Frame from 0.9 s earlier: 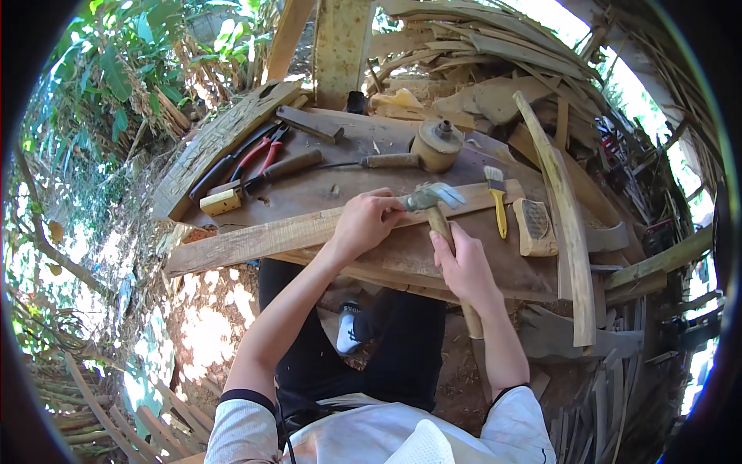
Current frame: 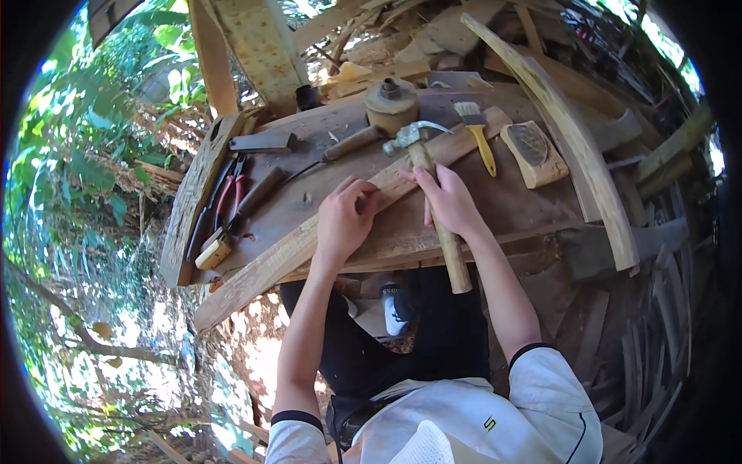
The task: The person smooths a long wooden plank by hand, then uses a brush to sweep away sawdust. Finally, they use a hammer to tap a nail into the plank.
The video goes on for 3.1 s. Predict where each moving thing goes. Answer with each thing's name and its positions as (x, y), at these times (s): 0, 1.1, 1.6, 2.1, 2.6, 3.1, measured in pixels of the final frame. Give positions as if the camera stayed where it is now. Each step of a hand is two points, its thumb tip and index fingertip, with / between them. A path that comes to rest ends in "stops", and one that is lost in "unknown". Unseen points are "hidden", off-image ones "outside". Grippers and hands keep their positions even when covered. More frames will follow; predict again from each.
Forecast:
claw hammer with wooden handle: (437, 203) (436, 202) (437, 200) (450, 212) (446, 220) (446, 212)
right hand: (418, 167)/(412, 179) (417, 167)/(408, 178) (419, 165)/(413, 177) (428, 190)/(426, 202) (418, 202)/(427, 213) (421, 190)/(421, 201)

